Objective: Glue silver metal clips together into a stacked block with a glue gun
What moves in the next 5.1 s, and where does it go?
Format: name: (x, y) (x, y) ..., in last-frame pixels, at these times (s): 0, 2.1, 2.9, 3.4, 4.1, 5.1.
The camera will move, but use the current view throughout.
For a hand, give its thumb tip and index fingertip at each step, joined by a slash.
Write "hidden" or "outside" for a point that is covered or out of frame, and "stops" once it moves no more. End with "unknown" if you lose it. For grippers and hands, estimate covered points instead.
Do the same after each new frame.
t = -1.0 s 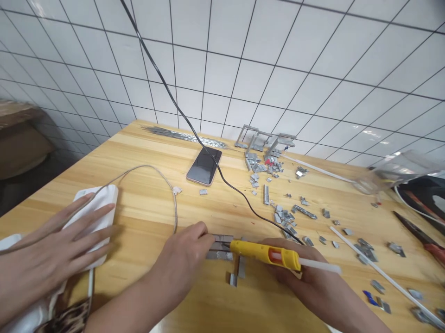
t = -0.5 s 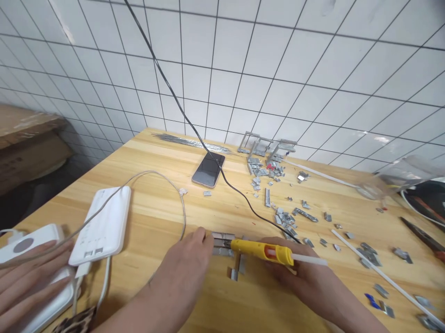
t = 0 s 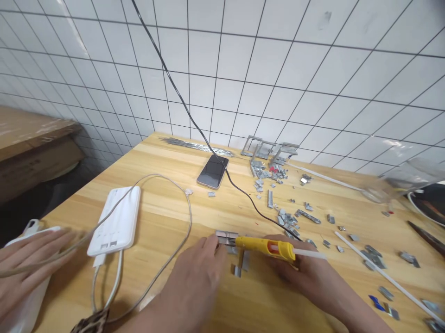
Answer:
left hand: (204, 265)/(223, 261) (172, 268)/(185, 273) (216, 232)/(221, 241) (216, 232)/(224, 240) stops

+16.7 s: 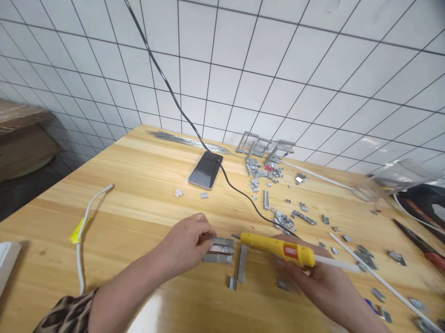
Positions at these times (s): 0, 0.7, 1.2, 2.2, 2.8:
yellow hot glue gun: (280, 249) (288, 228) (286, 217) (262, 222) (270, 223)
stacked silver metal clips: (222, 246) (222, 243) (222, 243) (226, 238) (222, 236)
left hand: (207, 240)/(215, 245) (208, 238)/(215, 240) (210, 253)/(224, 244) (221, 248)/(226, 234) (218, 248)/(225, 234)
right hand: (279, 256)/(266, 246) (283, 235)/(276, 226) (285, 229)/(282, 222) (283, 231)/(271, 211) (316, 220)/(304, 210)

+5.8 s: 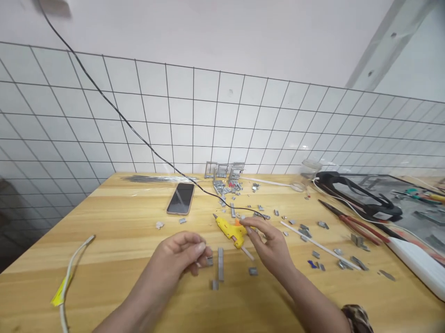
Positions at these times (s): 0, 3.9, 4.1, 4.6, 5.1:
red-handled needle-nose pliers: (348, 220) (349, 193) (297, 209) (248, 233) (237, 253)
thin silver metal wire: hidden (211, 228) (207, 217) (213, 220) (214, 220)
left hand: (208, 247)/(203, 251) (204, 264)/(204, 265) (205, 253)/(205, 255) (203, 250)/(205, 250) (207, 255)/(209, 258)
right hand: (247, 228)/(239, 225) (334, 209)/(339, 195) (298, 215)/(288, 203) (252, 259)/(239, 239) (242, 282)/(226, 262)

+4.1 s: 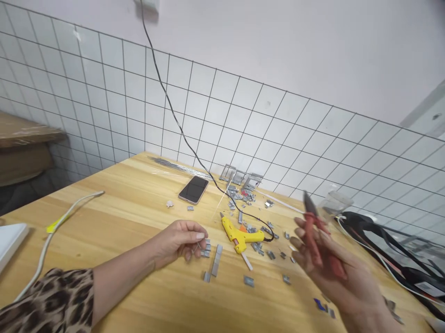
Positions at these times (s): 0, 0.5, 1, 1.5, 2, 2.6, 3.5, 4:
red-handled needle-nose pliers: (315, 229) (252, 238) (234, 252) (228, 251) (228, 249) (228, 256) (229, 257) (229, 263)
thin silver metal wire: (218, 204) (223, 209) (225, 208) (213, 230) (215, 230) (219, 231) (212, 240) (219, 237)
left hand: (208, 235)/(206, 239) (207, 231)/(207, 234) (211, 235)/(211, 241) (211, 237)/(212, 245) (212, 239)/(212, 252) (212, 241)/(212, 253) (207, 246)/(212, 252) (208, 247)/(213, 254)
right hand: (317, 231)/(306, 218) (253, 260)/(242, 239) (237, 277)/(224, 255) (231, 279)/(220, 267) (244, 263)/(235, 233) (229, 273)/(222, 264) (227, 283)/(222, 273) (231, 296)/(228, 285)

